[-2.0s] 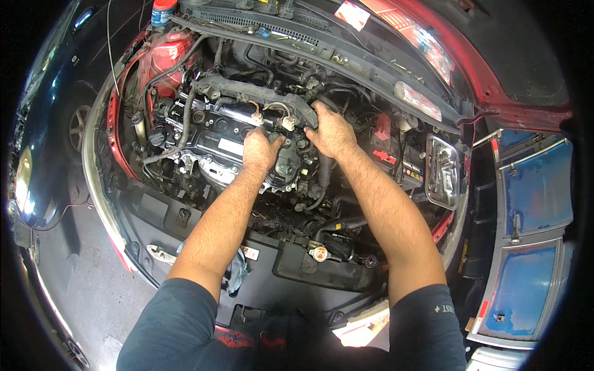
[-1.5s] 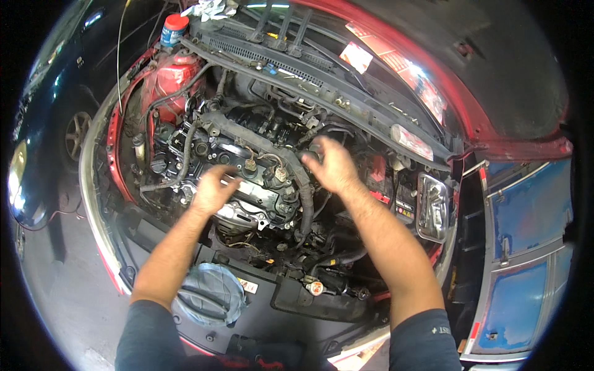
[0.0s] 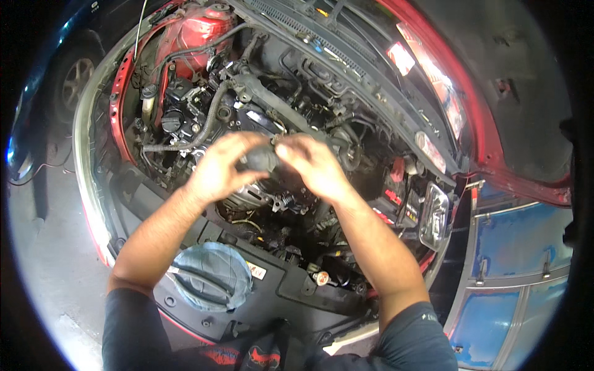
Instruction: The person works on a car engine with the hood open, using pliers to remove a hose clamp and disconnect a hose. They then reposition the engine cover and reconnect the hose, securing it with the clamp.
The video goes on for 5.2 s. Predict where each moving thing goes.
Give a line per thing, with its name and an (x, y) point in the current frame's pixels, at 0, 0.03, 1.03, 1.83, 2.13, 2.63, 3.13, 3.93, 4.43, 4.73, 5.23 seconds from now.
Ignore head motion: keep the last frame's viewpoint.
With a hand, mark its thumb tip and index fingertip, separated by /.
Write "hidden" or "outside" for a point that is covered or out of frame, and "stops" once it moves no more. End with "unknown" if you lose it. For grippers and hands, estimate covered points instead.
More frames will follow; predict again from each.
black ignition coil: (261, 159) (258, 151) (273, 103) (286, 112) (281, 118) (279, 140) stops
blue rag: (213, 275) (213, 275) (213, 275) (213, 275) (213, 275) (213, 275) (213, 275) (213, 275) (212, 279) (207, 276) (235, 250)
black-handled pliers: (198, 283) (198, 283) (198, 283) (198, 283) (198, 283) (198, 283) (198, 283) (186, 291) (195, 310) stops
gray wiring harness: (280, 107) (280, 107) (296, 81) (295, 81) (295, 80) (293, 82) (292, 101) stops
left hand: (265, 176)/(266, 140) (262, 171)/(259, 135) (272, 117)/(264, 95) (286, 124)/(282, 103) (281, 133)/(278, 109) (276, 151)/(273, 126) (273, 151)/(268, 130) (200, 210)/(199, 185) (184, 229)/(178, 214) (265, 154)/(262, 134) (277, 149)/(282, 130)
right hand: (279, 157)/(275, 154) (277, 147)/(277, 141) (309, 116)/(301, 92) (306, 118)/(298, 94) (306, 117)/(297, 94) (305, 119)/(295, 97) (225, 254)/(231, 237) (206, 299)/(207, 287) (231, 263)/(236, 252) (222, 282)/(219, 266) (245, 265)/(251, 235)

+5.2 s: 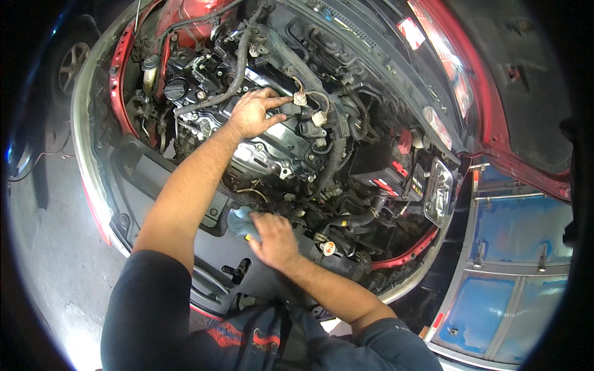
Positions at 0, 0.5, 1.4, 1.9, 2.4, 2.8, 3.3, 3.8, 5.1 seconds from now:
blue rag: (242, 223) (296, 112) (327, 169) (312, 137) (305, 255) (287, 269) (292, 268) (284, 277) hidden
left hand: (284, 119)/(290, 99) (279, 118)/(276, 84) (292, 122)/(278, 89) (296, 136)/(294, 107) (293, 131)/(292, 101) (212, 291)/(209, 296) (192, 345)/(190, 338) (154, 331)/(146, 323) (200, 140)/(218, 109)
right hand: (251, 238)/(258, 207) (299, 129)/(296, 107) (325, 145)/(337, 141) (312, 144)/(314, 130) (296, 271)/(305, 244) (276, 281)/(285, 259) (276, 274)/(286, 254) (273, 279)/(283, 263) (337, 8)/(356, 11)

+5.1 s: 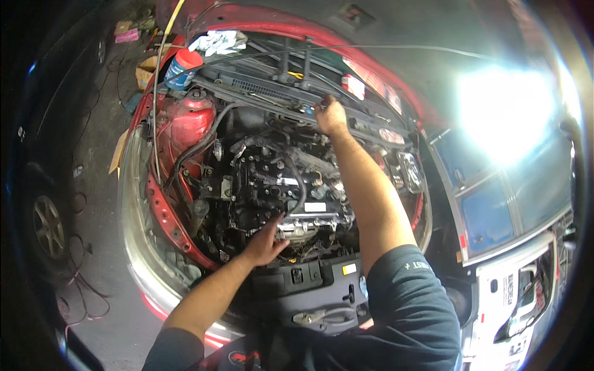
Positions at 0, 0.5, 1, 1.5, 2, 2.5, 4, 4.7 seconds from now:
black ignition coil: (306, 70) (317, 67) (339, 197) (318, 179) (307, 191) (302, 188) stops
black ignition coil: (284, 67) (284, 67) (284, 67) (284, 67) (284, 67) (284, 67) (284, 67) (321, 92)
left hand: (287, 242)/(280, 216) (287, 247)/(281, 218) (283, 239)/(278, 211) (279, 246)/(270, 233) (283, 246)/(274, 235) (285, 236)/(281, 226) (288, 240)/(283, 233) (290, 238)/(286, 229)
right hand: (316, 104)/(326, 98) (315, 78)/(329, 75) (359, 190)/(352, 193) (318, 173)/(324, 184) (305, 200)/(309, 183) (306, 201)/(304, 185) (316, 139)/(321, 140) (333, 110)/(339, 111)

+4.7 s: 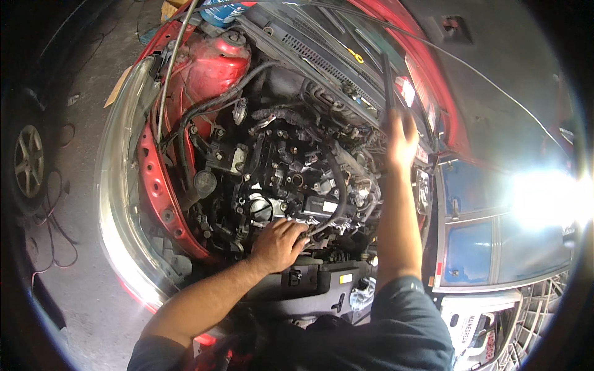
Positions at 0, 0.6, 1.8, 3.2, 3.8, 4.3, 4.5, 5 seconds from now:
black ignition coil: (388, 88) (332, 198) (299, 182) stops
left hand: (305, 241)/(302, 230) (301, 233)/(300, 223) (300, 237)/(300, 226) (277, 245)/(269, 226) (262, 206)/(268, 217) (269, 207)/(270, 221) stops
right hand: (394, 112)/(394, 115) (345, 191)/(341, 196) (291, 186)/(290, 171) (373, 117)/(374, 111) (326, 176)/(325, 168) (373, 112)/(380, 112) (377, 112)/(382, 111) (374, 104)/(380, 106)

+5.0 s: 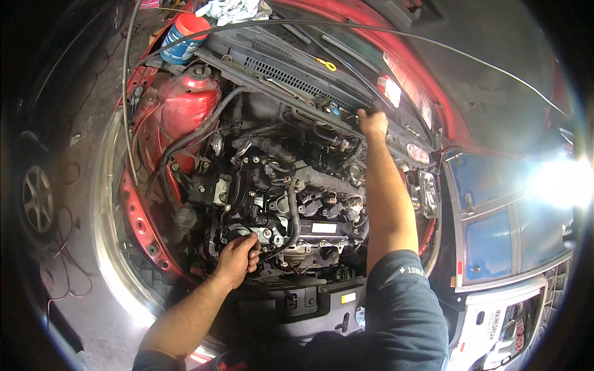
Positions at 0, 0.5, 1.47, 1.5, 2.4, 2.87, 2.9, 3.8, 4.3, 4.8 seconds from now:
left hand: (254, 235)/(256, 248) (253, 234)/(255, 246) (277, 296)/(276, 301) (279, 295)/(278, 299) (282, 281)/(276, 275) (282, 280)/(276, 274) (282, 280)/(276, 274) (284, 278)/(277, 271) (286, 273)/(278, 269) (278, 258)/(281, 264)
right hand: (358, 111)/(365, 113) (347, 111)/(359, 115) (286, 305)/(283, 302) (287, 303)/(285, 300) (300, 210)/(302, 204) (303, 205)/(304, 200) (303, 204)/(304, 201) (307, 213)/(307, 206) (310, 210)/(314, 207) (308, 208)/(320, 205)

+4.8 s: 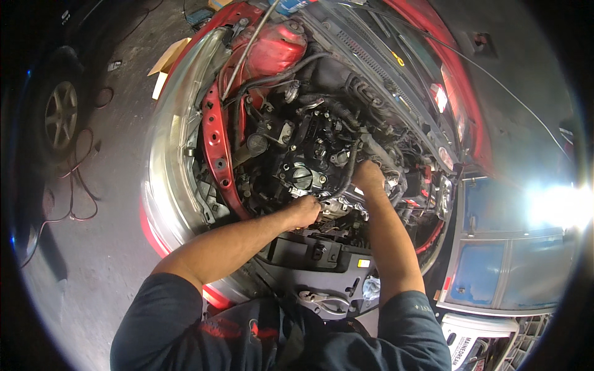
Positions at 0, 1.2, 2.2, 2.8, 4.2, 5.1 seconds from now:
left hand: (317, 208)/(318, 215) (325, 208)/(322, 211) (328, 201)/(327, 199) (324, 205)/(324, 203) (305, 241)/(307, 230) (322, 150)/(321, 145)
right hand: (353, 171)/(362, 172) (356, 174)/(363, 172) (356, 171)/(362, 172) (355, 172)/(360, 172) (357, 243)/(351, 249) (351, 246)/(349, 253)

